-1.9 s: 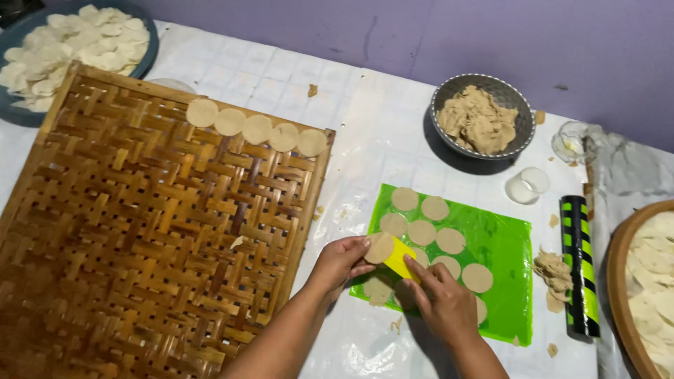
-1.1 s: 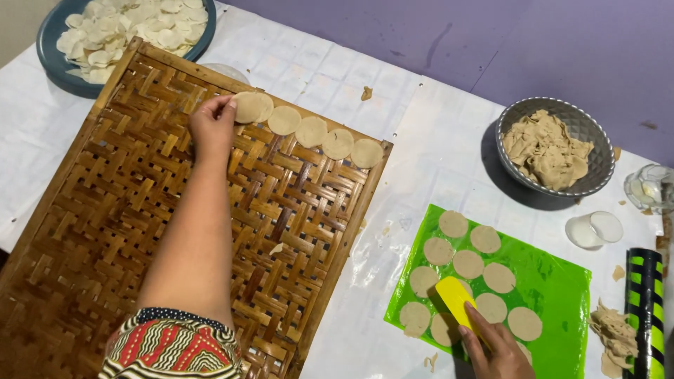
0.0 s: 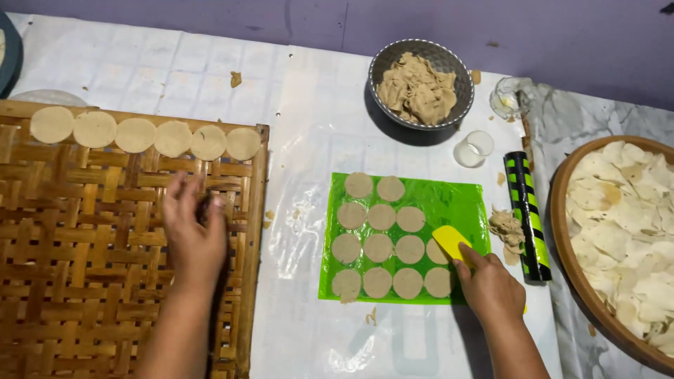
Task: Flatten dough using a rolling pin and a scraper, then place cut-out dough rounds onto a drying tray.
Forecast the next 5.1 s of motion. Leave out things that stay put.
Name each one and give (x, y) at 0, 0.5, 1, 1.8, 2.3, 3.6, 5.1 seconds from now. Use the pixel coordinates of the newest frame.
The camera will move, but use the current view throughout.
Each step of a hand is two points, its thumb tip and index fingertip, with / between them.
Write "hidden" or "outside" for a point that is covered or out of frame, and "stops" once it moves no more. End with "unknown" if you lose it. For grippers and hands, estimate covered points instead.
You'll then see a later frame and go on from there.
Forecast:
yellow plastic scraper: (452, 243) (440, 238) (428, 235) (369, 265) (387, 258) (428, 235) (327, 240)
beige dough round: (411, 219) (411, 219) (403, 218) (37, 165) (17, 118) (20, 124) (20, 124)
beige dough round: (391, 188) (391, 188) (391, 188) (391, 188) (391, 188) (391, 188) (262, 214)
left hand: (217, 202)/(202, 177) (317, 274)/(316, 248) (350, 256)/(354, 248) (17, 178)/(18, 169) outside (238, 288)/(265, 231) (251, 226)/(251, 217)
right hand: (458, 264)/(465, 249) (448, 257)/(452, 244) (432, 262)/(434, 238) (385, 292)/(383, 268) (398, 282)/(400, 263) (434, 260)/(441, 241) (344, 267)/(341, 242)

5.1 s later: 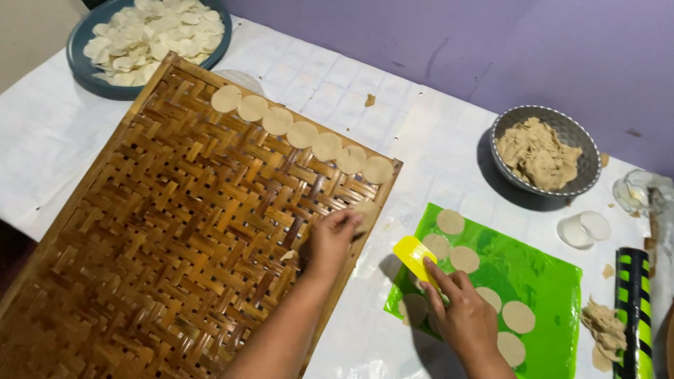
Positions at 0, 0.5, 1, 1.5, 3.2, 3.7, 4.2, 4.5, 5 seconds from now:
yellow plastic scraper: (416, 258) (443, 276) (456, 274) (526, 277) (416, 258) (441, 265) (462, 270) (476, 269) (547, 354)
beige dough round: (362, 216) (190, 84) (206, 85) (190, 83) stops
beige dough round: (464, 259) (464, 259) (464, 259) (464, 259) (255, 160) (165, 61) (164, 75) stops
left hand: (359, 221)/(359, 214) (184, 83)/(182, 76) (194, 86)/(193, 81) (273, 148)/(264, 127) (248, 168)/(251, 162) (161, 70)/(161, 65) (159, 80)/(144, 73) (229, 120)/(207, 93) (377, 292)/(379, 265)
right hand: (425, 288)/(428, 264) (448, 304)/(456, 282) (463, 296)/(469, 280) (524, 306)/(537, 290) (425, 289)/(428, 266) unknown

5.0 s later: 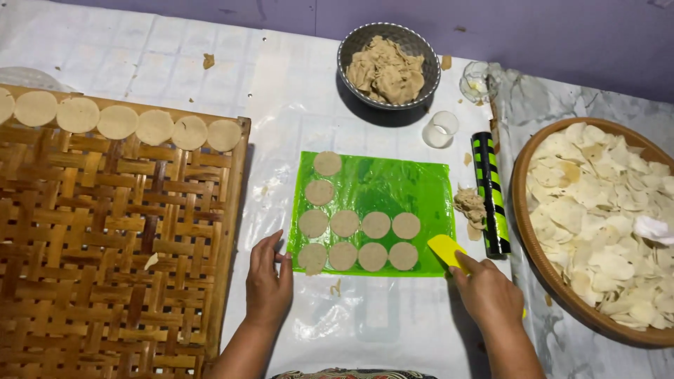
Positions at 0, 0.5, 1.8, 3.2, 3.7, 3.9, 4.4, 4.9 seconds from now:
yellow plastic scraper: (448, 252) (434, 240) (343, 253) (397, 236) (355, 247) (356, 247) (358, 245) (361, 195)
beige dough round: (406, 225) (406, 225) (232, 165) (227, 168) stops
beige dough round: (376, 224) (376, 224) (376, 224) (378, 226) (297, 216) (214, 173) (193, 160) (191, 163)
left hand: (287, 259)/(280, 233) (288, 261)/(284, 244) (216, 168)/(214, 163) (328, 234)/(333, 230) (285, 213)/(287, 211) (204, 173)/(204, 167) (172, 160)/(169, 158) (216, 181)/(196, 162)
right hand: (454, 271)/(460, 256) (444, 261)/(440, 247) (357, 282)/(358, 258) (401, 261)/(404, 243) (364, 276)/(369, 253) (366, 275)/(370, 253) (368, 271)/(371, 249) (369, 211)/(369, 201)

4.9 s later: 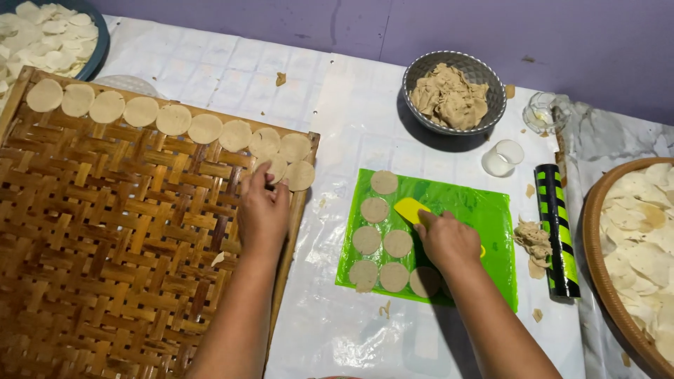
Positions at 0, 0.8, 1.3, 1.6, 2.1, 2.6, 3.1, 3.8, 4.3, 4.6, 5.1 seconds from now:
yellow plastic scraper: (413, 212) (379, 203) (370, 226) (376, 230) (443, 247) (490, 310) (475, 290) (396, 275) (395, 272) (400, 268) (398, 234)
beige dough round: (384, 182) (356, 195) (274, 166) (233, 160) (227, 162) stops
beige dough round: (425, 281) (425, 281) (425, 281) (425, 281) (425, 281) (425, 281) (464, 287) (282, 209) (201, 157) (197, 153) (191, 155)
left hand: (285, 184)/(270, 165) (335, 194)/(346, 201) (263, 167)/(262, 159) (217, 155)/(217, 153) (212, 160)/(196, 143) (343, 234)/(339, 213) (392, 272)/(397, 263) (277, 206)/(278, 201) (191, 157)/(189, 154) (184, 151)/(183, 151) (210, 163)/(194, 147)
right hand: (421, 227)/(421, 218) (386, 228)/(388, 206) (380, 247)/(385, 229) (386, 252)/(390, 234) (450, 275)/(458, 257) (505, 338)/(507, 317) (481, 321)/(484, 299) (413, 305)/(412, 282) (409, 300)/(411, 278) (410, 297)/(413, 274) (409, 254)/(408, 241)

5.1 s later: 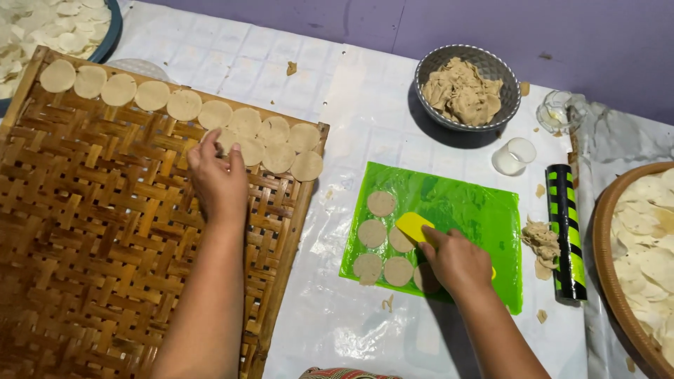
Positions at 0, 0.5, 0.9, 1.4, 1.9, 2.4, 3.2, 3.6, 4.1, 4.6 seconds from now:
yellow plastic scraper: (415, 227) (403, 214) (375, 234) (386, 236) (401, 239) (443, 254) (407, 249) (400, 249) (409, 248) (416, 246)
beige dough round: (381, 203) (384, 204) (356, 218) (210, 141) (190, 131) (184, 136) stops
beige dough round: (401, 239) (401, 239) (401, 239) (401, 239) (401, 239) (401, 239) (383, 235) (302, 198) (168, 132) (162, 130)
left hand: (234, 149)/(219, 133) (338, 216)/(338, 209) (343, 219)/(344, 218) (192, 142)/(191, 136) (176, 132)/(176, 127) (234, 162)/(227, 144) (360, 236)/(370, 244) (290, 199)/(291, 194) (152, 130)/(151, 125) (135, 125)/(132, 118)
right hand: (425, 247)/(424, 235) (410, 233)/(408, 219) (388, 260)/(388, 237) (398, 261)/(400, 239) (411, 264)/(415, 244) (450, 276)/(456, 259) (413, 277)/(417, 254) (410, 277)/(413, 255) (419, 274)/(421, 254) (424, 271)/(429, 251)

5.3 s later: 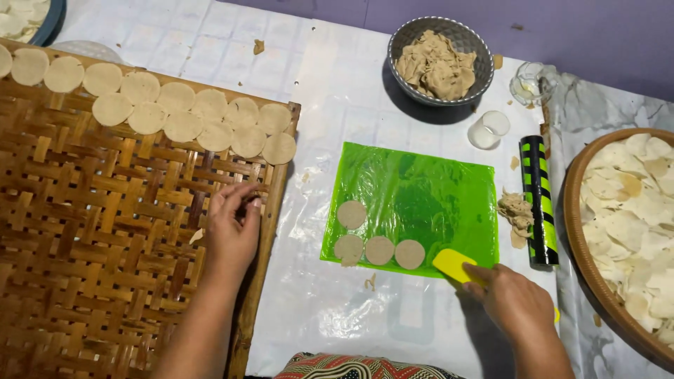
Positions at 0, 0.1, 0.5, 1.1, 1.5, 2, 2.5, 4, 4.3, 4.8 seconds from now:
yellow plastic scraper: (455, 265) (448, 271) (437, 275) (390, 263) (374, 246) (383, 244) (386, 236) (381, 273) (376, 255) (401, 238)
beige dough round: (410, 254) (410, 254) (410, 254) (364, 248) (206, 184) (83, 115) (81, 102) (63, 107) stops
beige dough round: (379, 249) (379, 249) (379, 249) (379, 249) (379, 249) (379, 249) (379, 249) (354, 260) (278, 212) (50, 114)
left hand: (256, 204)/(257, 187) (268, 210)/(270, 194) (329, 244)/(333, 229) (352, 251)/(354, 248) (188, 188)/(187, 181) (65, 110)/(65, 103) (51, 92)/(45, 85) (345, 256)/(349, 255) (261, 215)/(262, 210) (32, 118)/(24, 110)
right hand: (468, 289)/(469, 271) (464, 294)/(465, 275) (454, 299)/(455, 279) (404, 291)/(400, 268) (388, 273)/(388, 250) (397, 268)/(398, 247) (400, 260)/(400, 240) (397, 299)/(390, 272) (393, 283)/(389, 258) (414, 263)/(414, 239)

